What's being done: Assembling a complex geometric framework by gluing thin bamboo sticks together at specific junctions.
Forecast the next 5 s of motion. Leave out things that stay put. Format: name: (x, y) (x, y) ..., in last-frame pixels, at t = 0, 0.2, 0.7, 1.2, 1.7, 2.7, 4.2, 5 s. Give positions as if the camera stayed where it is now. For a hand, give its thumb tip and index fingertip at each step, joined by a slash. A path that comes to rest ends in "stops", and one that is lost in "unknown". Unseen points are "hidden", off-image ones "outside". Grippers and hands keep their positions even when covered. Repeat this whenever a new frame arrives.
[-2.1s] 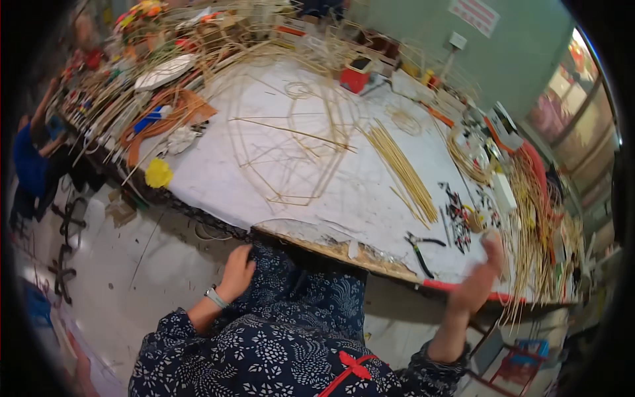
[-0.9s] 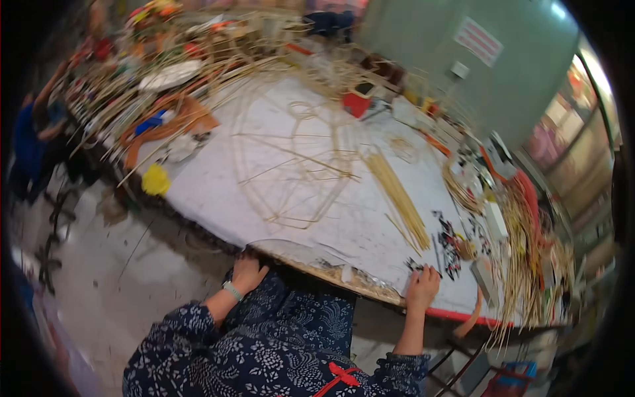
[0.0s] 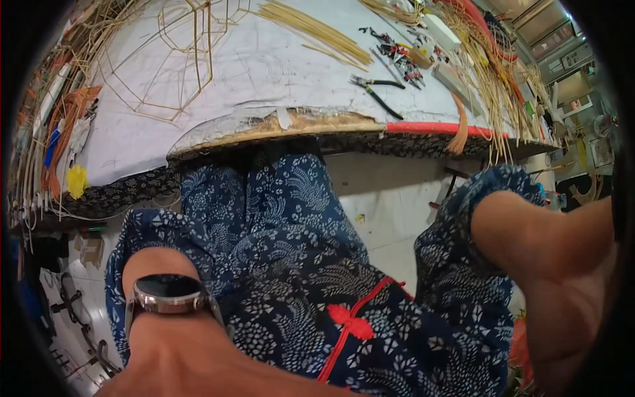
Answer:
right hand: (530, 169)/(550, 130) (538, 211)/(566, 170) unknown

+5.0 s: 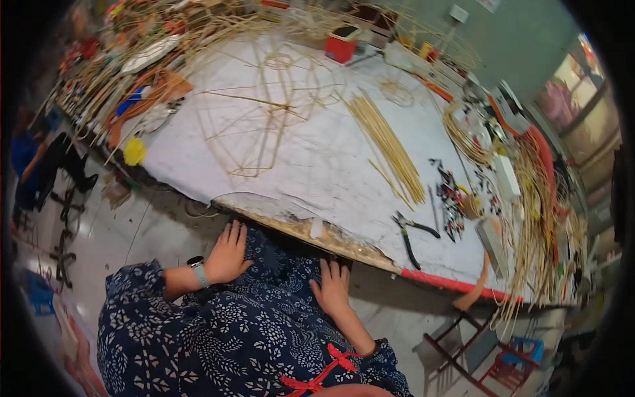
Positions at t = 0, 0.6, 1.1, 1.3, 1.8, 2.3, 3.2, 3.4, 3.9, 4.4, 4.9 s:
large octagonal bamboo framework: (260, 104) (260, 104) (272, 103) (279, 108) (303, 115) (301, 103) (301, 106) (305, 108) (313, 107) (302, 106) (318, 109)
left hand: (252, 261)/(243, 232) (239, 180)/(240, 174) (294, 182)/(299, 161) (307, 184)/(314, 163) (233, 149)/(228, 139) (234, 127)/(236, 116) (244, 152)/(239, 130) (244, 152)/(238, 129) (242, 150)/(238, 128) (244, 153)/(230, 125) (231, 101)/(229, 83)
right hand: (315, 280)/(326, 262) (329, 194)/(334, 189) (309, 145)/(309, 138) (348, 145)/(345, 138) (372, 164)/(376, 149) (358, 166)/(362, 152) (343, 176)/(352, 160) (342, 177)/(353, 161) (343, 177)/(353, 163) (330, 180)/(339, 166) (371, 200)/(372, 194)

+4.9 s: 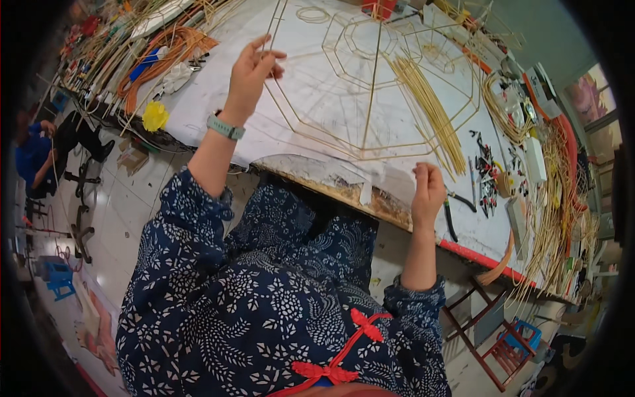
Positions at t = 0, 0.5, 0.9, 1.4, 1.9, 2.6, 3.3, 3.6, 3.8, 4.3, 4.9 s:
large octagonal bamboo framework: (369, 71) (355, 67) (358, 70) (363, 71) (345, 149) stops
thin bamboo stick: hidden hidden hidden (428, 100) (475, 226) (348, 215) (349, 215) (351, 217) (348, 218) (347, 217) (354, 216)
left hand: (271, 58)/(266, 38) (271, 50)/(263, 24) (270, 81)/(271, 60) (273, 84)/(274, 62) (268, 117)/(249, 83) (342, 222)/(351, 217) (340, 214)/(346, 207) (341, 216)/(343, 211) (341, 216)/(338, 215) (340, 216)/(336, 216) (344, 217)/(343, 214)
right hand: (416, 169)/(416, 163) (407, 148)/(404, 139) (447, 135)/(448, 134) (450, 135)/(451, 134) (467, 240)/(469, 233) (358, 236)/(359, 227) (356, 223)/(358, 223) (356, 224)/(360, 224) (355, 225)/(357, 223) (353, 225)/(353, 221) (358, 222)/(358, 220)

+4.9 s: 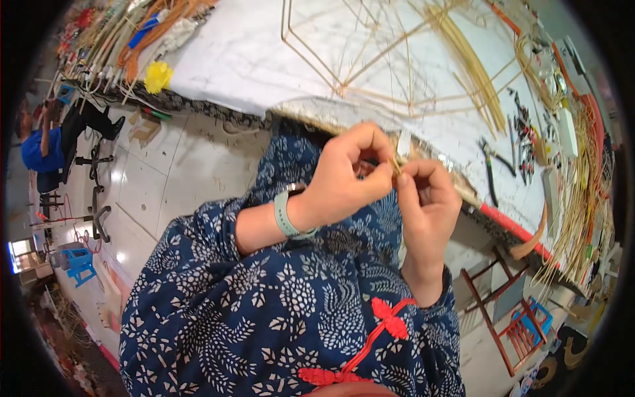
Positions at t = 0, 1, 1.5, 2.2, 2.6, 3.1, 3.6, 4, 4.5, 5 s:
large octagonal bamboo framework: (392, 40) (392, 40) (392, 40) (392, 40) (392, 40) outside outside outside (380, 3) (385, 6)
thin bamboo stick: (397, 166) (440, 141) (444, 188) (460, 103) (422, 35) (410, 29) (405, 28) (407, 28) (380, 20) (390, 17)
left hand: (385, 167)/(384, 163) (316, 68)/(316, 67) (354, 114)/(356, 113) outside outside outside outside outside outside outside
right hand: (402, 173)/(402, 171) (342, 79)/(350, 73) (375, 128)/(381, 125) (376, 17)/(382, 24) outside outside outside outside (479, 96)/(481, 81) (501, 104)/(496, 86)

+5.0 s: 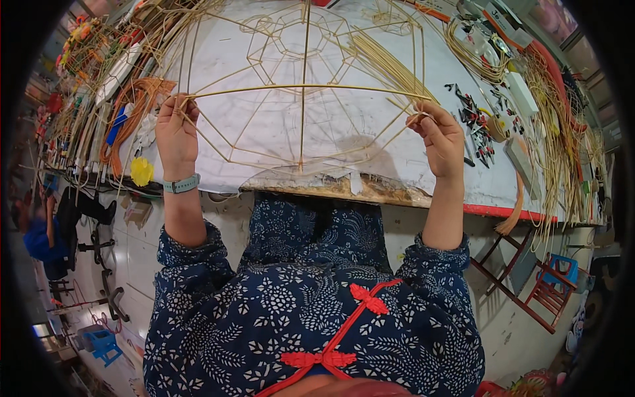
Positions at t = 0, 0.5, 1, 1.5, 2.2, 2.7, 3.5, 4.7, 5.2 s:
large octagonal bamboo framework: (303, 74) (309, 81) (314, 80) (317, 82) (313, 79) (303, 71) (302, 77) (310, 74) (315, 74)
thin bamboo stick: (308, 86) (310, 96) (316, 97) (317, 98) (316, 100) (311, 101) (305, 101) (308, 96) (310, 93)
left hand: (178, 102)/(181, 97) (180, 106)/(184, 101) (184, 110)/(188, 104) (184, 108)/(189, 103) (152, 123)/(148, 116) (410, 97)/(410, 90) (409, 91)/(404, 86) (413, 85)/(408, 83) (416, 83)/(412, 80)
right hand: (428, 118)/(420, 102) (438, 110)/(425, 101) (436, 108)/(432, 106) (437, 106)/(437, 106) (431, 102)/(433, 90) (418, 97)/(422, 83) (421, 94)/(417, 90) (428, 96)/(426, 83) (431, 97)/(428, 84)

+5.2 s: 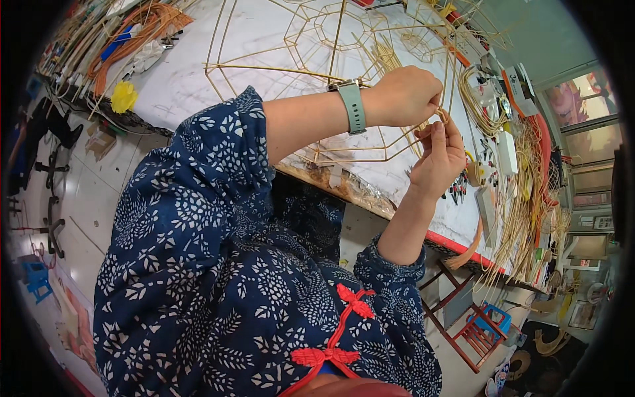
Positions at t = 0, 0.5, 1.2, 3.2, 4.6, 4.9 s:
large octagonal bamboo framework: (332, 62) (328, 60) (343, 55) (340, 52) (337, 58) (334, 72)
thin bamboo stick: (329, 76) (327, 75) (331, 69) (337, 64) (331, 75) (334, 74)
left hand: (431, 107)/(428, 103) (432, 108)/(427, 103) (421, 101)/(420, 97) (412, 91)/(415, 87) (426, 111)/(429, 108) (412, 109)/(423, 90)

